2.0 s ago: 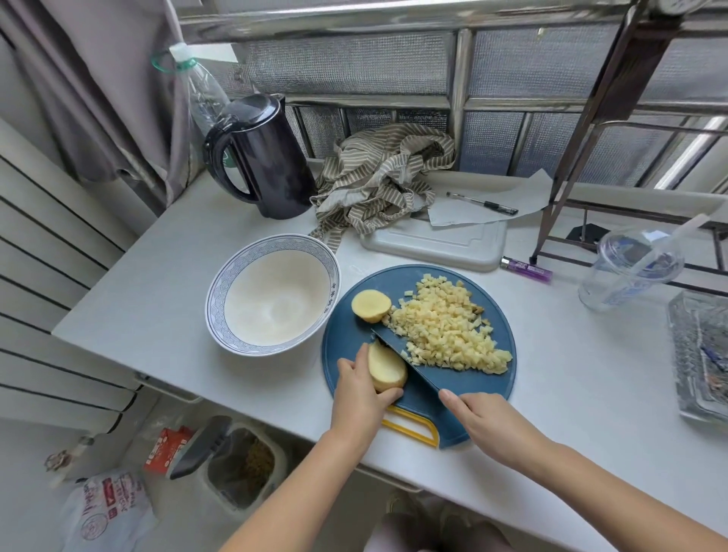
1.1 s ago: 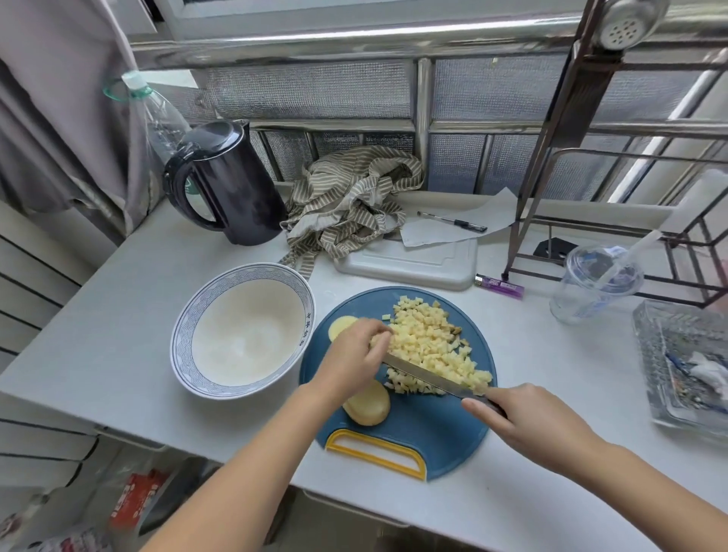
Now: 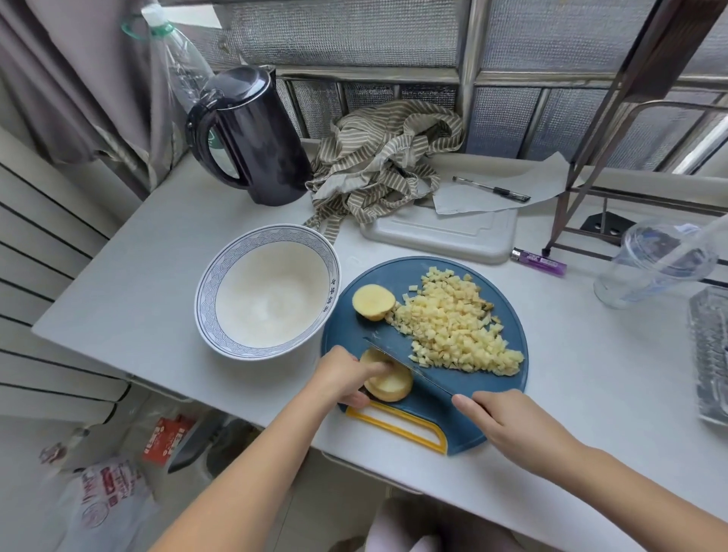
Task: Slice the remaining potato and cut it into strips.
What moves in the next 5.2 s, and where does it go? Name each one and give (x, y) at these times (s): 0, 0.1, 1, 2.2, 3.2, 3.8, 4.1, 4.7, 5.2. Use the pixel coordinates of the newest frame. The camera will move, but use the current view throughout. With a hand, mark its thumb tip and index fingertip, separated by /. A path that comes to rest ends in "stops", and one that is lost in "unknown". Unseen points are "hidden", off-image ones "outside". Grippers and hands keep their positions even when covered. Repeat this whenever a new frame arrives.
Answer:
dark kitchen knife: (432, 382) (430, 382) (426, 386) (429, 398) (418, 382) (430, 391) (427, 394) (427, 397) (414, 388)
right hand: (452, 394)/(486, 426) (450, 396)/(482, 428) (444, 401)/(472, 438) (447, 404)/(481, 444) (431, 389)/(468, 422) (445, 392)/(475, 434) (444, 399)/(484, 439) (443, 405)/(480, 444) (429, 394)/(460, 432)

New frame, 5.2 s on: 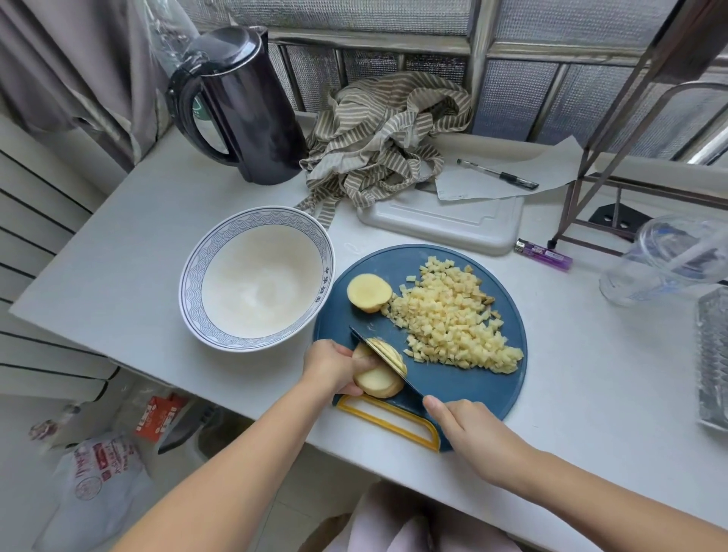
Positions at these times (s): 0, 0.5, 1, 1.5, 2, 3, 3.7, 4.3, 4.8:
dark kitchen knife: (409, 385) (418, 391) (415, 410) (405, 392) (409, 386) (404, 402) (398, 381) (407, 391) (406, 398)
left hand: (381, 359)/(352, 355) (379, 360)/(361, 359) (372, 368)/(359, 361) (373, 368)/(357, 359) (380, 365)/(358, 362) (375, 372)/(362, 373) (377, 369)/(360, 369) (373, 373)/(359, 378) (373, 373)/(362, 378)
right hand: (425, 392)/(456, 432) (435, 398)/(460, 447) (430, 408)/(454, 456) (418, 400)/(447, 444) (419, 383)/(447, 429) (416, 411)/(447, 455) (409, 381)/(439, 424) (421, 393)/(449, 438) (415, 400)/(443, 443)

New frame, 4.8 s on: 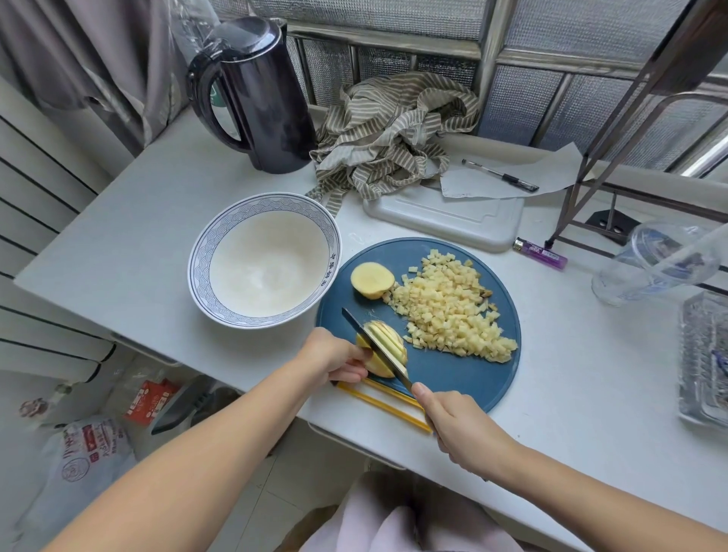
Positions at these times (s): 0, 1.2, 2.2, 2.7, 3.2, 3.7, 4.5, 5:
dark kitchen knife: (404, 379) (401, 366) (401, 372) (396, 371) (390, 366) (392, 368) (394, 369) (389, 365)
right hand: (413, 380)/(437, 423) (413, 360)/(434, 409) (411, 369)/(434, 421) (407, 370)/(429, 416) (399, 366)/(422, 407) (403, 364)/(427, 409) (404, 364)/(429, 411) (400, 361)/(422, 407)

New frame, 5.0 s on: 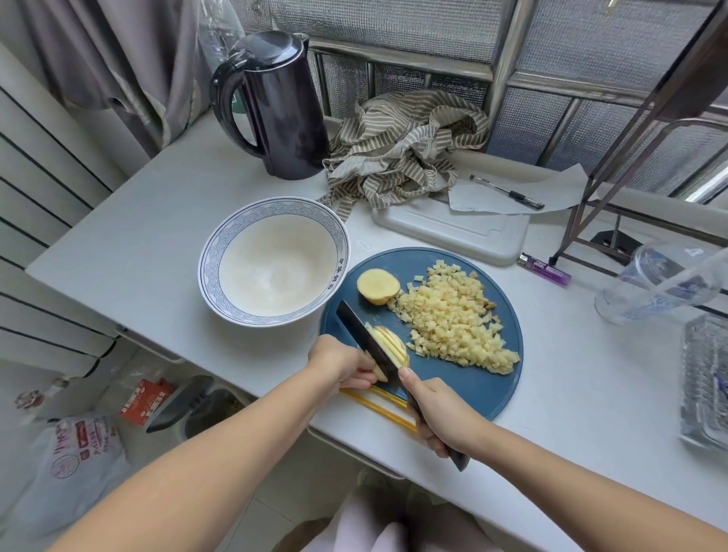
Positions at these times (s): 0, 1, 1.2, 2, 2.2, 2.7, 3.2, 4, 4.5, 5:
dark kitchen knife: (391, 370) (410, 362) (422, 342) (474, 342) (484, 340) (468, 373) (428, 384) (422, 376) (421, 365) (419, 367)
left hand: (372, 364)/(365, 366) (365, 351)/(360, 362) (345, 339)/(348, 346) (371, 352)/(405, 300) (367, 372)/(403, 325) (371, 373)/(392, 329) (376, 378)/(371, 335) (390, 375)/(398, 340) (399, 366)/(385, 322) (393, 379)/(378, 321)
right hand: (402, 366)/(423, 413) (420, 356)/(446, 403) (435, 347)/(461, 391) (499, 361)/(522, 396) (508, 364)/(542, 402) (488, 390)/(512, 437) (442, 400)/(463, 442) (438, 387)/(454, 436) (434, 376)/(448, 424) (430, 380)/(447, 426)

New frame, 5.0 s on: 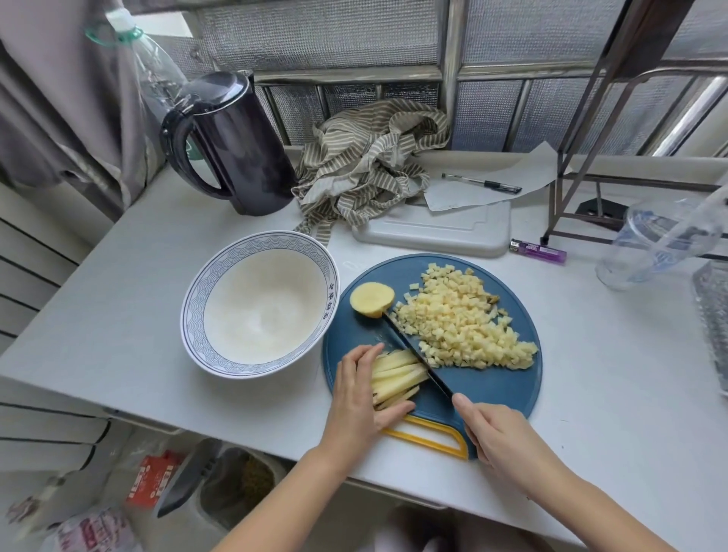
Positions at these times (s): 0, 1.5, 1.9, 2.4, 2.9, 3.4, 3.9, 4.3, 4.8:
dark kitchen knife: (438, 381) (437, 379) (441, 375) (442, 391) (446, 401) (439, 398) stops
left hand: (413, 400)/(383, 341) (411, 388)/(391, 348) (406, 388)/(387, 351) (411, 388)/(386, 349) (408, 390)/(384, 352) stops
right hand: (453, 393)/(483, 439) (451, 394)/(483, 436) (460, 390)/(488, 432) (458, 404)/(489, 449) (466, 416)/(488, 458) (473, 433)/(476, 452) (472, 430)/(481, 454) (471, 433)/(475, 452) (464, 416)/(473, 451)

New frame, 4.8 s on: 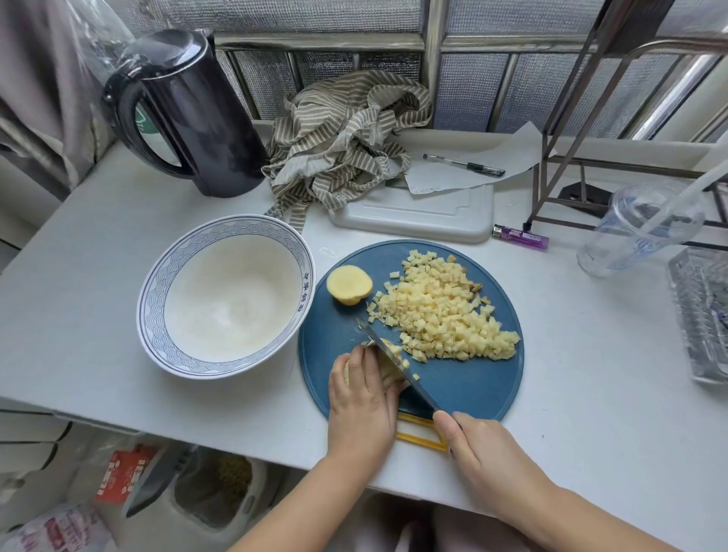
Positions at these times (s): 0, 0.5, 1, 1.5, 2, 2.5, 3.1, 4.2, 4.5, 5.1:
dark kitchen knife: (421, 392) (407, 373) (438, 378) (424, 401) (423, 393) (413, 394) (412, 390) (428, 378) (420, 401) (415, 403)
right hand: (448, 414)/(455, 445) (421, 385)/(451, 429) (454, 381)/(477, 432) (445, 422)/(469, 461) (441, 413)/(470, 453) (433, 414)/(455, 453) (426, 401)/(455, 448) (447, 391)/(469, 443) (444, 420)/(470, 462) (430, 416)/(460, 462)

